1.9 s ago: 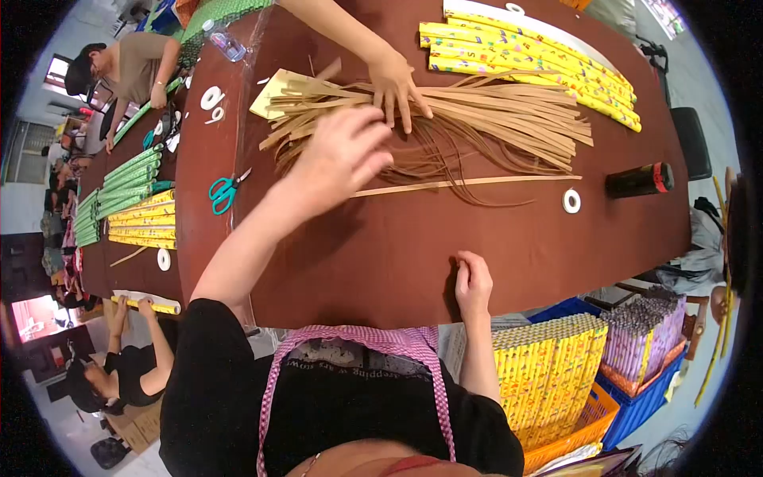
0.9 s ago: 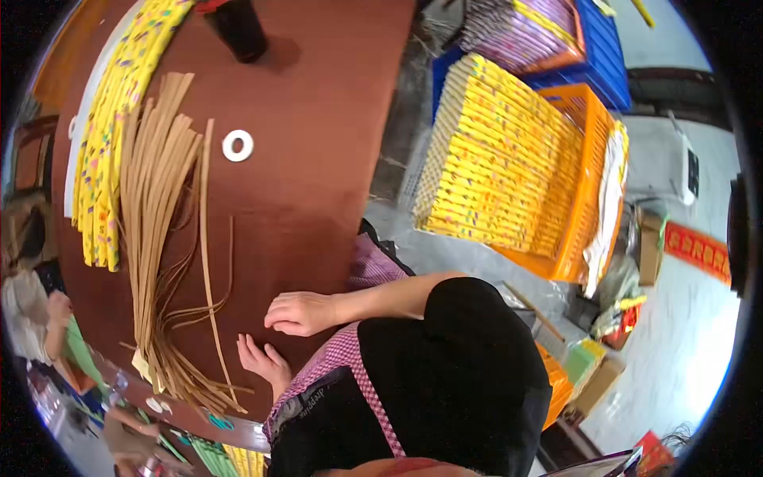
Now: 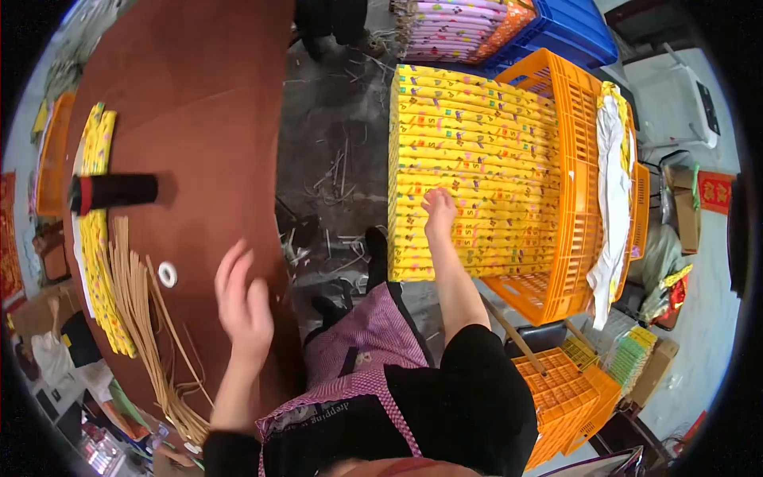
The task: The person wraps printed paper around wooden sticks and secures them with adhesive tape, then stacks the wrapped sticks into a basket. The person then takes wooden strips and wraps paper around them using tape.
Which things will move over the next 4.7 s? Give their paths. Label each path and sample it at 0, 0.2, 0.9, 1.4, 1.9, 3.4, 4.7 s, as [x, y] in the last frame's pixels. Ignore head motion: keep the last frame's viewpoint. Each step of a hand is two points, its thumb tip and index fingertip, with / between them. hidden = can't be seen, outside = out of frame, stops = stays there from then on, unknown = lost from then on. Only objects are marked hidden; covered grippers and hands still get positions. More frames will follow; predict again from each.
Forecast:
bunch of yellow printed paper rolls: [475, 83] [475, 83] [483, 88] [492, 105] [467, 143] outside outside
left hand: [257, 281]/[253, 255] [388, 116]/[387, 102] [435, 91]/[426, 67] [437, 118]/[435, 93] [403, 185]/[402, 156] outside outside
right hand: [436, 191]/[436, 188] [468, 152]/[464, 150] [464, 98]/[450, 103] [472, 97]/[455, 99] [450, 156]/[435, 147] outside outside

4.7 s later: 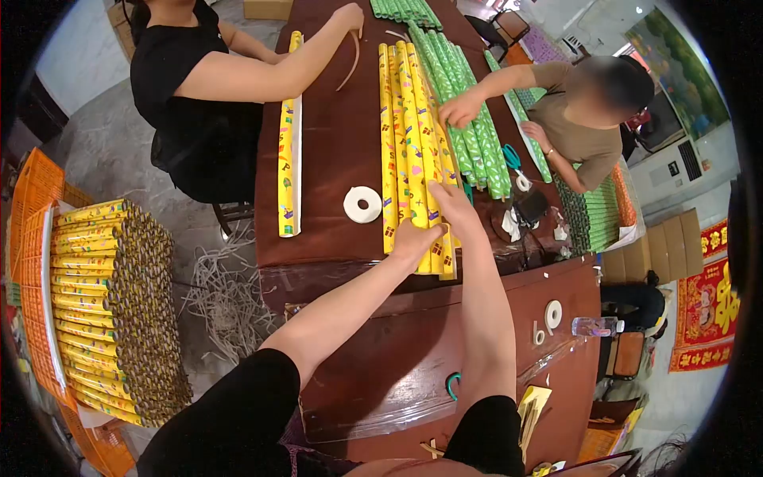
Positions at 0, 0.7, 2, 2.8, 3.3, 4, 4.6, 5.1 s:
bunch of yellow printed paper rolls: [417, 149] [429, 162] [436, 197] stops
left hand: [442, 228]/[436, 219] [453, 209]/[445, 218] [407, 215]/[401, 209] [225, 364]/[220, 361] [246, 468]/[242, 467] [325, 467]/[316, 461] outside outside
right hand: [429, 184]/[426, 191] [431, 249]/[455, 225] outside outside outside outside outside outside

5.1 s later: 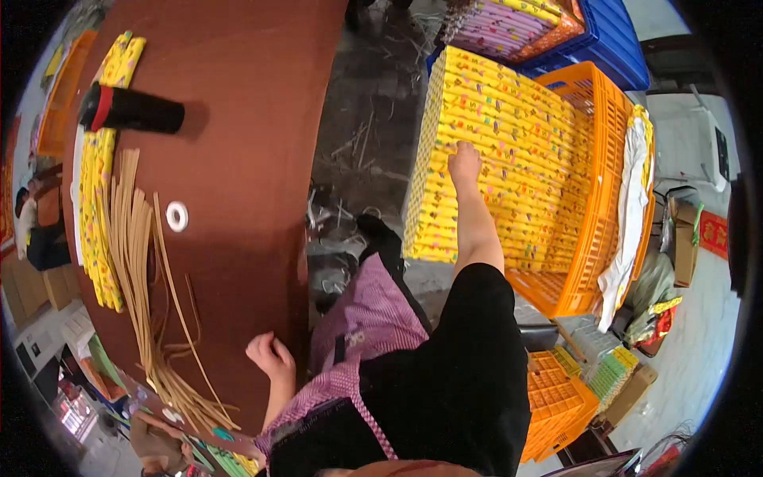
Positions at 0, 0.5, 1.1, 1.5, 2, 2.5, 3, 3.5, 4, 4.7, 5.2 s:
yellow printed paper roll: [507, 169] [505, 156] [468, 194] [448, 330] [514, 200] [258, 385] [257, 392] [255, 407] [255, 405] [245, 402] [249, 391]
left hand: [274, 340]/[270, 334] [275, 342]/[271, 334] [276, 341]/[272, 336] [275, 346]/[269, 341] [254, 373]/[270, 358] [238, 427]/[238, 415] [259, 436]/[252, 430] [261, 437]/[253, 438] [271, 433]/[264, 433] stops
right hand: [454, 157]/[458, 149] [452, 151]/[453, 145] [378, 203]/[372, 185] [329, 196]/[337, 115] unknown

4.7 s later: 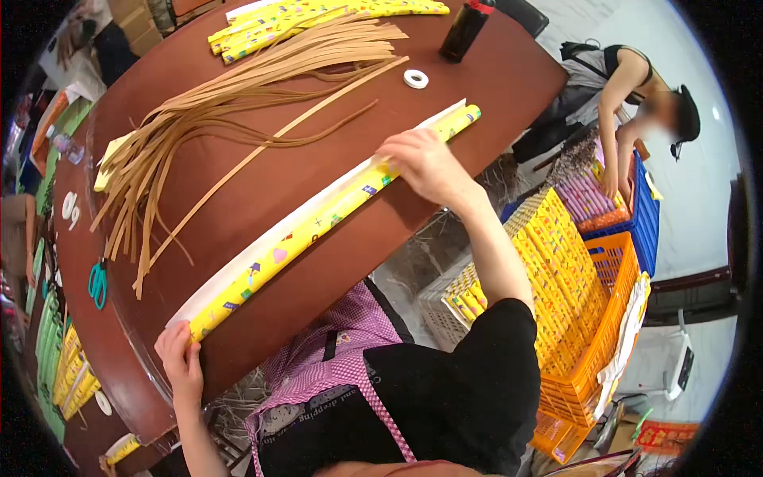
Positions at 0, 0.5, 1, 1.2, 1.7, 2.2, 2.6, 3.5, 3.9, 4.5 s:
yellow printed paper roll: [334, 210] [347, 211] [327, 230] [313, 242] [287, 259] [269, 240] [264, 247] [243, 262] [238, 271] [259, 257]
white tape roll: [415, 79] [415, 79] [415, 79] [415, 79] [415, 79] [415, 79] [415, 79] hidden hidden [116, 332]
left hand: [193, 345]/[188, 329] [195, 345]/[188, 330] [191, 344]/[186, 328] [196, 345]/[186, 328] [200, 348]/[186, 332] [192, 328]/[180, 321] [196, 332]/[182, 319] [202, 333]/[190, 328] [201, 329]/[194, 328] [199, 335]/[187, 329]
right hand: [398, 162]/[390, 152] [441, 132]/[439, 129] [459, 119]/[451, 113] [458, 119]/[452, 110] [358, 220]/[336, 197] [342, 189]/[323, 170] [299, 244]/[274, 216] [406, 75]/[417, 73] [305, 68]/[314, 56] [121, 326]/[117, 325]

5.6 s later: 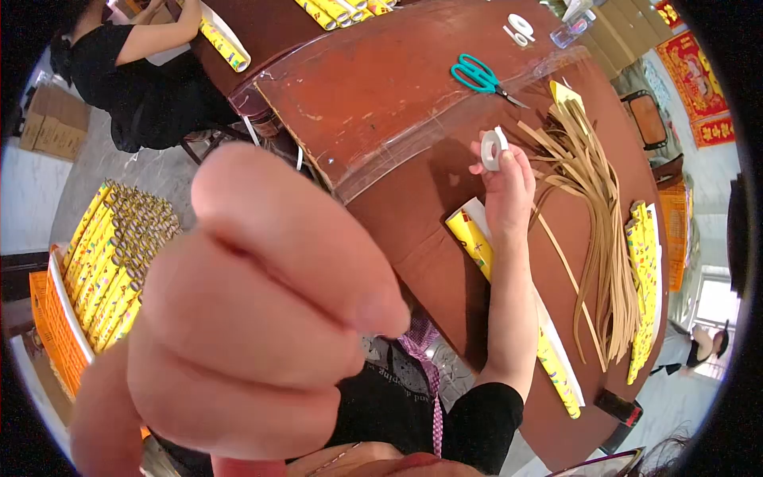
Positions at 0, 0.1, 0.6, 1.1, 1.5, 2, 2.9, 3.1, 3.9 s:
yellow printed paper roll: [539, 334] [539, 334] [539, 334] [539, 334] [539, 334] [529, 337] [507, 308] [506, 311] [493, 317]
white tape roll: [492, 149] [492, 149] [490, 149] [490, 148] [489, 149] [487, 152] [517, 254] [509, 261] [486, 258]
left hand: [288, 469]/outside [287, 469]/[318, 471] [276, 457]/[310, 445] outside [255, 449]/[247, 449] [469, 245]/[471, 233] [465, 251]/[470, 244] [464, 252]/[473, 243] [445, 257]/[454, 246]
right hand: [505, 152]/[495, 139] [505, 153]/[495, 140] [504, 152]/[491, 142] [504, 152]/[491, 140] [506, 154]/[494, 142] [512, 154]/[498, 142] [541, 255]/[530, 243] [529, 260]/[520, 253] [498, 264]/[492, 253]

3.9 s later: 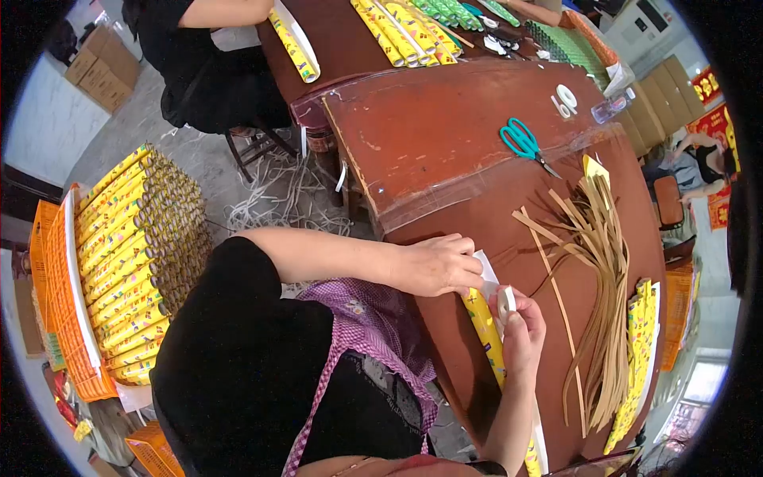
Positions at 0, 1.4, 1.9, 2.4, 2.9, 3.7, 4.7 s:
white tape roll: [505, 304] [522, 281] [530, 286] [522, 286] [521, 285] [519, 281] [532, 287]
left hand: [465, 300]/[476, 291] [465, 292]/[480, 280] [465, 292]/[476, 278] [467, 292]/[481, 275] [403, 78]/[412, 63] [486, 36]/[492, 34] [554, 217]/[547, 226]
right hand: [511, 314]/[507, 304] [530, 292]/[517, 276] [557, 292]/[528, 273] [552, 296]/[521, 282] [540, 304]/[519, 277] [531, 302]/[518, 267] [549, 305]/[532, 278]

